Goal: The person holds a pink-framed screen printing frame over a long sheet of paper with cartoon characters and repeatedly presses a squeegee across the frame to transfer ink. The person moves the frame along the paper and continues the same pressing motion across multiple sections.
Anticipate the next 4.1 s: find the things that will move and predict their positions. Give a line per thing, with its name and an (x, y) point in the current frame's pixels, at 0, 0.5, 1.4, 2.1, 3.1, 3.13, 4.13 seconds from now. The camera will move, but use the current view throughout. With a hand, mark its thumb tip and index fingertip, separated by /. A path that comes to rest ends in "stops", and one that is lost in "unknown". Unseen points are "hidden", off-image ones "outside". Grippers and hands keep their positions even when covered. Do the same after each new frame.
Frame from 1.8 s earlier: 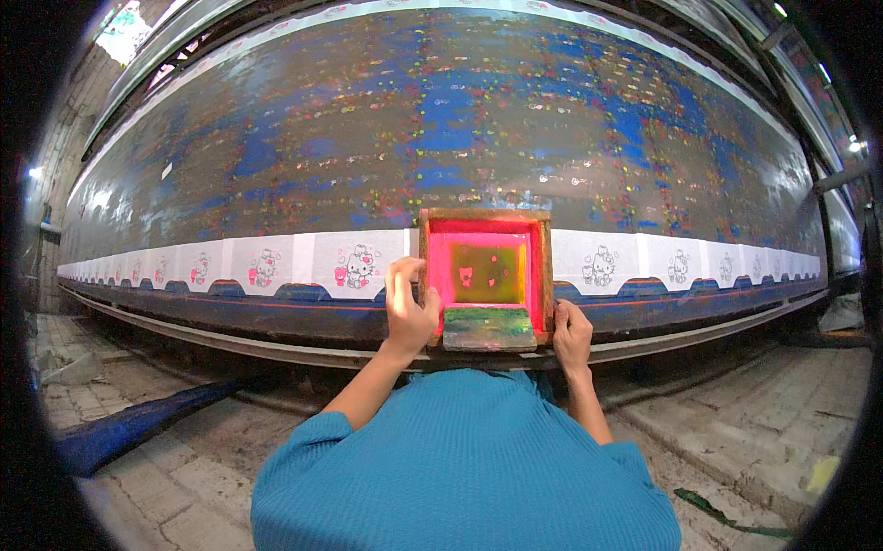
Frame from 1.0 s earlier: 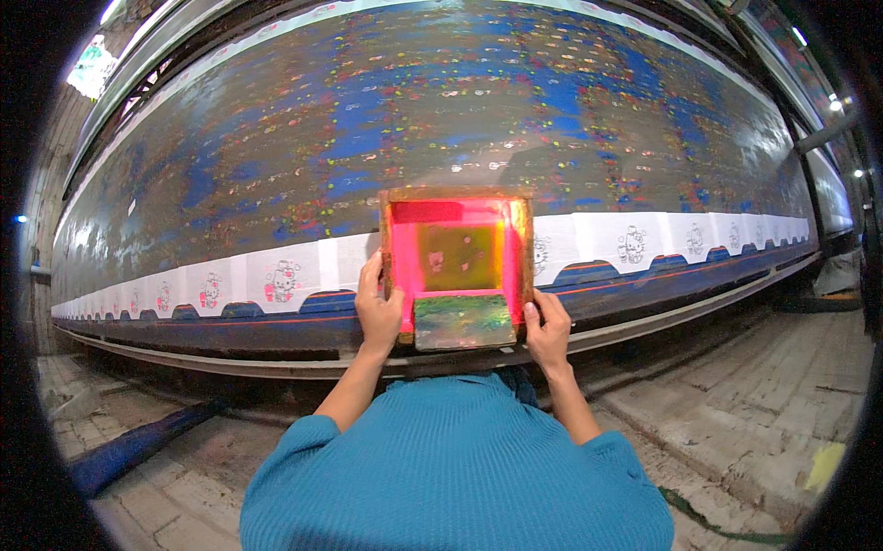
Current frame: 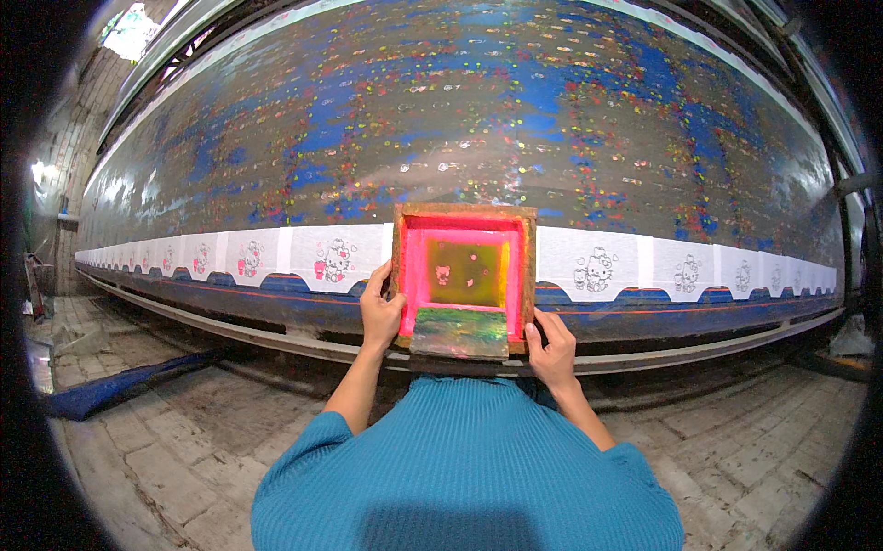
wooden screen printing frame with pink ink: (464, 278) (464, 275) (467, 274) (464, 277) (588, 284) stops
paint-stained green squeegee: (461, 333) (459, 333) (456, 234) (460, 331) (590, 335) (592, 331) (599, 338)
left hand: (401, 296)/(392, 261) (401, 293)/(396, 260) (408, 288)/(398, 259) (406, 291)/(398, 260) (525, 297)/(520, 266) (525, 296)/(520, 265) (535, 295)/(531, 262)
right hand: (530, 325)/(534, 310) (480, 358)/(472, 333) (482, 243)/(482, 236) (523, 319)/(545, 298) (636, 319)/(640, 307) (636, 319)/(643, 306) (590, 310)/(592, 275)

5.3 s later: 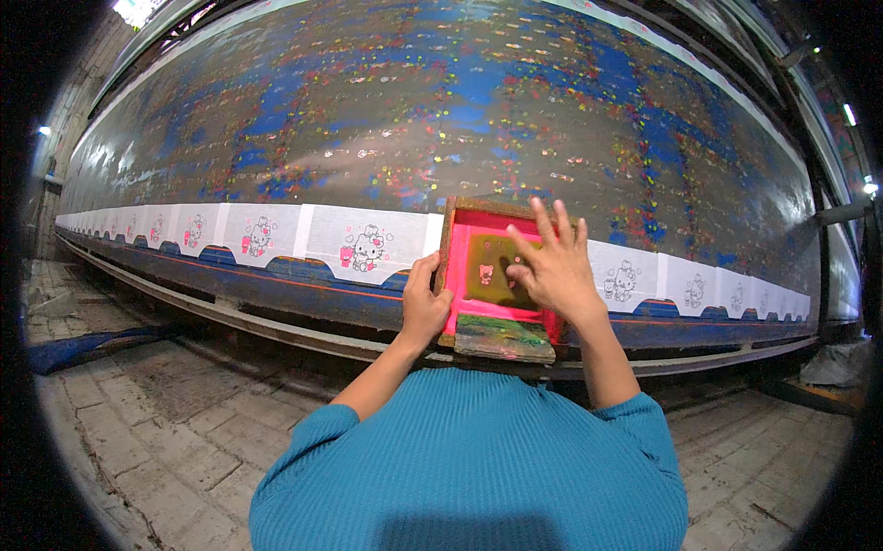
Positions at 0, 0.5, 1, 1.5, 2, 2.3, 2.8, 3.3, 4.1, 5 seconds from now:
wooden screen printing frame with pink ink: (505, 275) (506, 275) (509, 275) (508, 277) (508, 277) (507, 275) (507, 276) (505, 279) (611, 285) (612, 291)
paint-stained green squeegee: (504, 339) (504, 339) (504, 339) (504, 339) (502, 337) (501, 330) (512, 231) (499, 334) (607, 336) (621, 340)
left hand: (442, 286)/(439, 253) (445, 283)/(440, 253) (445, 284)/(440, 253) (444, 284)/(441, 254) (444, 284)/(439, 253) (445, 284)/(442, 251) (445, 284)/(442, 253) (444, 285)/(438, 254) (552, 294)/(551, 263) (559, 300)/(562, 267)
right hand: (510, 271)/(513, 230) (510, 270)/(516, 220) (487, 263)/(499, 203) (566, 243)/(599, 210) (518, 366)/(525, 332) (518, 345)/(514, 326) (535, 246)/(530, 234) (510, 357)/(516, 329) (647, 322)/(655, 309) (627, 363)/(634, 341)

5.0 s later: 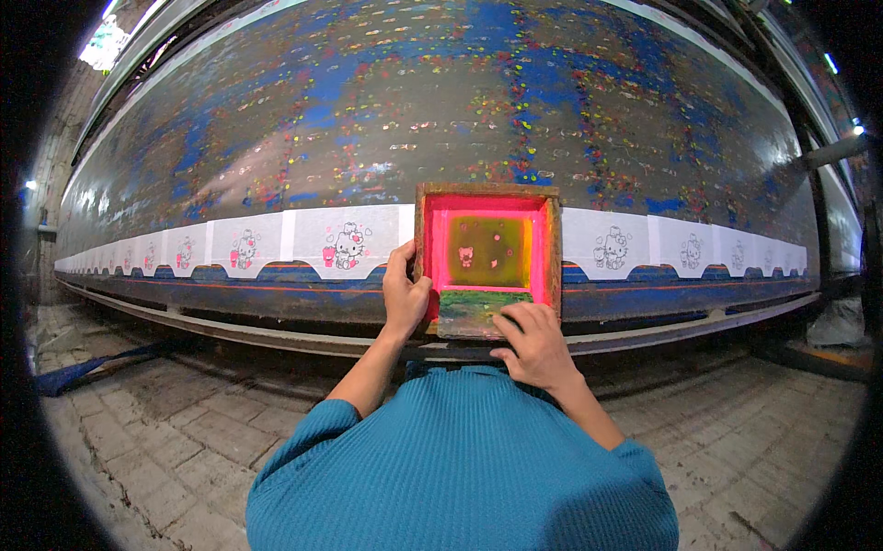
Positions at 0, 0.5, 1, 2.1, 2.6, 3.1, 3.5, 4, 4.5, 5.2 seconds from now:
wooden screen printing frame with pink ink: (488, 259) (488, 259) (489, 259) (610, 258) stops
paint-stained green squeegee: (486, 315) (488, 305) (487, 264) (610, 304) (608, 305) (607, 305) (616, 305) (619, 299) (617, 261) (615, 305)
left hand: (423, 276)/(418, 240) (423, 276)/(420, 243) (424, 276)/(420, 242) (553, 273)/(550, 240) (551, 277)/(540, 245) (553, 278)/(540, 248) (556, 277)/(543, 247) (555, 274)/(545, 245) stops
right hand: (504, 342)/(505, 315) (509, 312)/(503, 298) (511, 269)/(503, 257) (651, 291)/(656, 273) (652, 304)/(655, 280) (650, 303)/(653, 278) (640, 327)/(653, 292) (638, 309)/(634, 297) (639, 263)/(630, 250) (625, 320)/(626, 301)

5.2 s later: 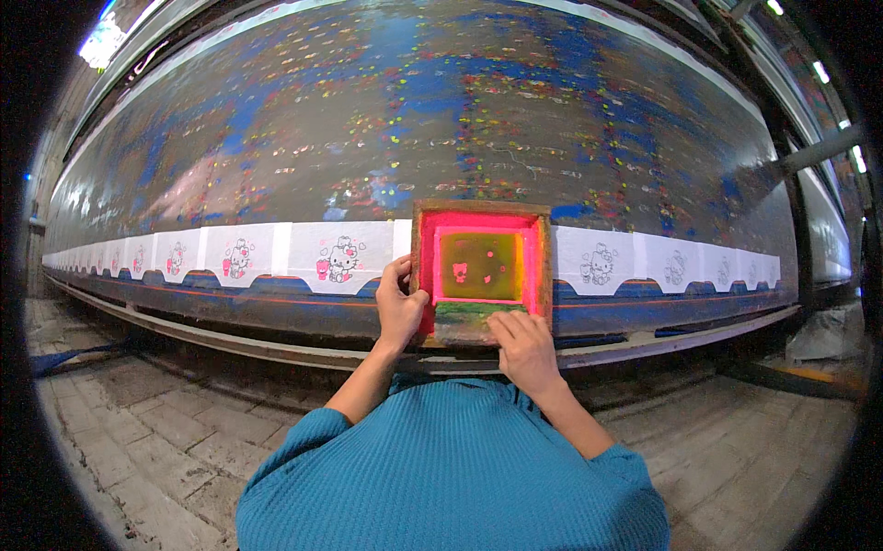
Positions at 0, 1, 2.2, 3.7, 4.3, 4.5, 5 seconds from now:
wooden screen printing frame with pink ink: (481, 273) (594, 272) (589, 272) (667, 271) (666, 274) stops
paint-stained green squeegee: (480, 324) (593, 320) (598, 280) (666, 313) (664, 314) (662, 314) (677, 313)
left hand: (422, 290)/(413, 257) (544, 287)/(537, 261) (541, 288)/(533, 263) (631, 287)/(630, 263) (630, 287)/(623, 268) stops
right hand: (496, 341)/(496, 320) (635, 300)/(637, 295) (615, 288)/(611, 274) (691, 297)/(694, 290) (693, 303)/(693, 294) (692, 303)/(694, 294) (680, 334)/(682, 314)

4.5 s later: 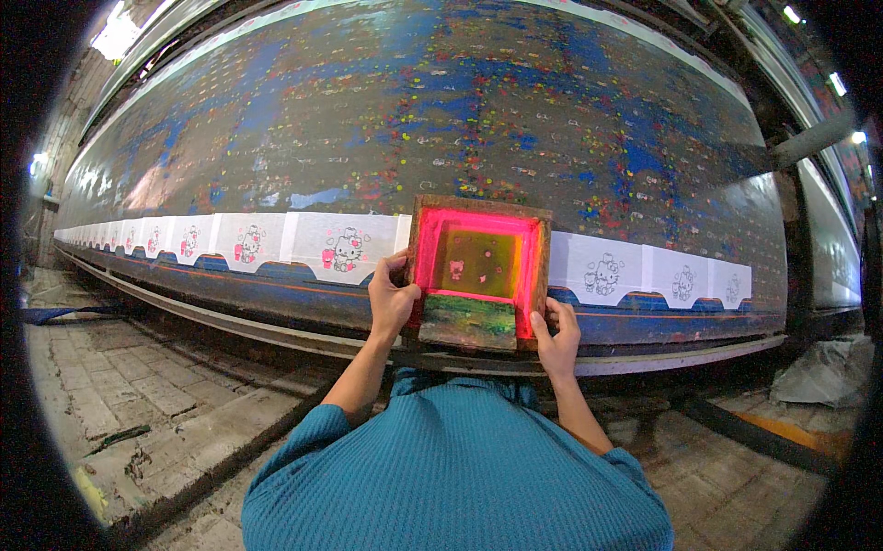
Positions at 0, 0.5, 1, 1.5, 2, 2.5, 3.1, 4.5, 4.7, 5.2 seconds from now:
wooden screen printing frame with pink ink: (480, 271) (480, 271) (481, 271) (481, 272) (477, 275) (589, 281) stops
paint-stained green squeegee: (469, 322) (467, 322) (468, 299) (476, 259) (473, 328) (587, 331) (589, 332) (599, 332) stops
left hand: (416, 284)/(406, 261) (415, 285)/(405, 260) (416, 284)/(407, 259) (420, 285)/(412, 258) (420, 284)/(411, 258) (535, 291)/(528, 269) (541, 294)/(533, 273) (548, 295)/(539, 276) (547, 293)/(539, 272) (544, 293)/(534, 269)
right hand: (534, 315)/(545, 303) (477, 352)/(478, 325) (491, 315)/(485, 298) (499, 276)/(492, 258) (532, 310)/(551, 297) (633, 311)/(639, 304) (639, 311)/(640, 306) (578, 274)/(594, 209) unknown

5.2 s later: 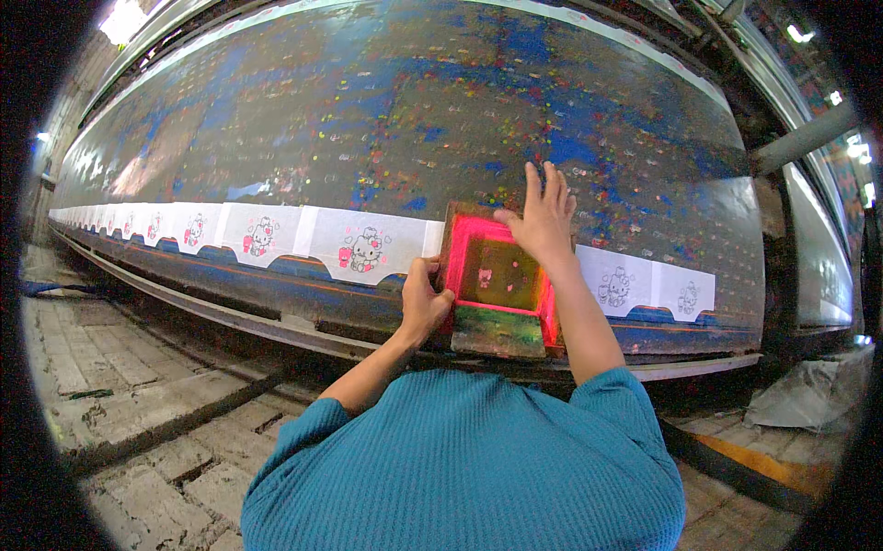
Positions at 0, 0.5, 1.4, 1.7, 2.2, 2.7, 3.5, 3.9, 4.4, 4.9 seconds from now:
wooden screen printing frame with pink ink: (505, 278) (507, 279) (505, 278) (507, 279) (505, 278) (505, 278) (502, 284) (500, 279) (596, 288) (601, 293)
paint-stained green squeegee: (498, 332) (498, 332) (498, 230) (491, 270) (516, 234) (501, 320) (498, 332) (494, 332) (591, 338) (593, 338)
left hand: (447, 289)/(436, 263) (449, 291)/(440, 260) (442, 275)/(445, 251) (441, 275)/(445, 251) (439, 276)/(445, 253) (442, 275)/(443, 253) (444, 281)/(439, 250) (440, 283)/(436, 249) (542, 294)/(537, 263) (542, 299)/(538, 268)
right hand: (495, 222)/(528, 167) (545, 249)/(559, 221) (527, 243)/(515, 229) (516, 276)/(504, 266) (542, 246)/(532, 233) (520, 329)/(518, 318) (507, 354)/(512, 328) (557, 320)/(563, 316) (637, 326)/(640, 321) (640, 332)/(643, 324)

